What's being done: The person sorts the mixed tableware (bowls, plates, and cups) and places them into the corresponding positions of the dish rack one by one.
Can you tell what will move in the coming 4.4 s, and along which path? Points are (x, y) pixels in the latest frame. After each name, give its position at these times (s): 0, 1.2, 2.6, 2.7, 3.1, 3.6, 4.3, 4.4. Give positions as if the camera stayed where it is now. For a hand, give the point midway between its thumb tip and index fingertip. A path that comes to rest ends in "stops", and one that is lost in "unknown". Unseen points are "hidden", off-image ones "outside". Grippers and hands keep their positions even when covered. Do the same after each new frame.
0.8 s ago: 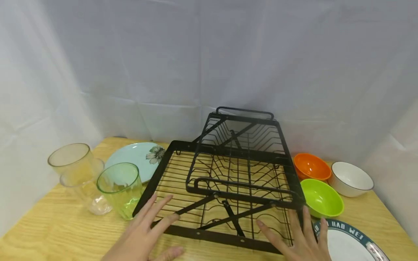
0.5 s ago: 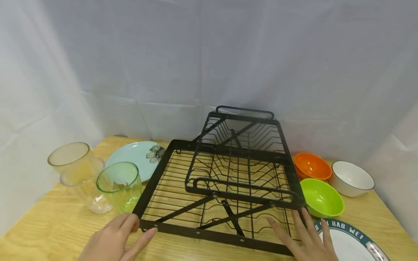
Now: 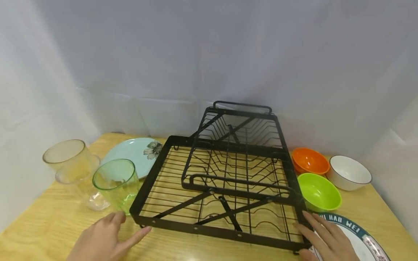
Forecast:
green transparent cup: (119, 188) (119, 186) (121, 170) (125, 167) (142, 160) (159, 153) (173, 148) (172, 147)
left hand: (133, 225) (122, 202) (127, 179) (127, 176) (137, 164) (153, 158) (166, 151) (166, 148)
right hand: (283, 232) (292, 229) (292, 227) stops

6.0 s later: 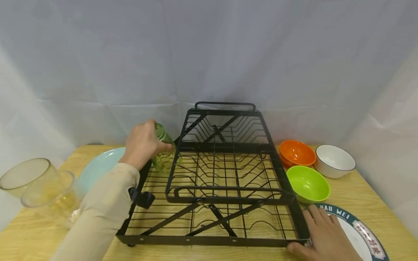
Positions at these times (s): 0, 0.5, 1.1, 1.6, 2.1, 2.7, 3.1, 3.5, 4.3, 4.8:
left hand: (162, 141) (163, 142) (165, 135) (165, 133) (164, 134) (165, 132) (160, 129) (147, 124) (41, 174) (35, 195)

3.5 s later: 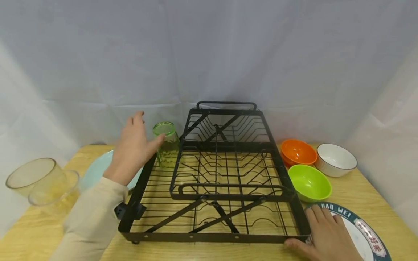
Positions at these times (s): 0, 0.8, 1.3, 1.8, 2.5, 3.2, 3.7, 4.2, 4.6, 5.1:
clear colorless cup: (59, 198) (59, 198) (59, 198) (59, 198) (68, 197) (69, 197) (77, 193) (106, 184) (115, 184) (118, 182)
left hand: (150, 124) (49, 172) (44, 192) (68, 200) (79, 203) (78, 201) (87, 197) (97, 192) (104, 188) (107, 187)

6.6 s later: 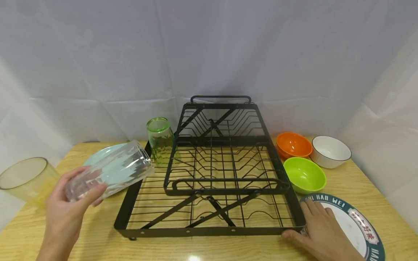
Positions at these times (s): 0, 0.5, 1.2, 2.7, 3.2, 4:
clear colorless cup: (112, 173) (118, 172) (126, 169) (136, 162) (141, 163) (150, 161)
left hand: (97, 177) (105, 175) (114, 170) (127, 153) (139, 151) (151, 149)

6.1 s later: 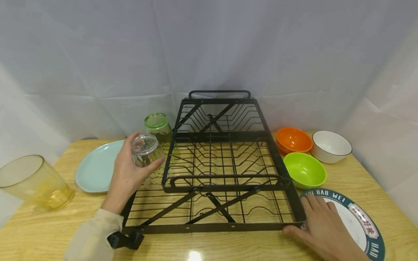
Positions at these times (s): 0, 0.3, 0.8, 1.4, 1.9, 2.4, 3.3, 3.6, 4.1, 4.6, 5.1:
yellow transparent cup: (35, 183) (35, 183) (35, 183) (35, 183) (35, 183) (35, 183) (34, 181) (34, 181) (36, 178) (35, 169) (48, 162)
left hand: (148, 145) (147, 145) (146, 146) (119, 144) (59, 143) (13, 163) (47, 180) (47, 181) (53, 177) (56, 172) (68, 171)

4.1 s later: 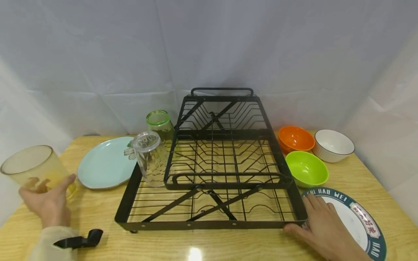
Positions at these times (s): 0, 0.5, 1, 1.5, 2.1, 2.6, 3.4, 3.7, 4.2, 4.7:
yellow transparent cup: (40, 173) (39, 165) (52, 158) (82, 172) (101, 186) (91, 192) (102, 204) (107, 204) (103, 205) (105, 208)
left hand: (56, 172) (60, 168) (71, 167) (94, 178) (102, 189) (94, 196) (97, 209) (100, 207) (97, 206) (96, 203)

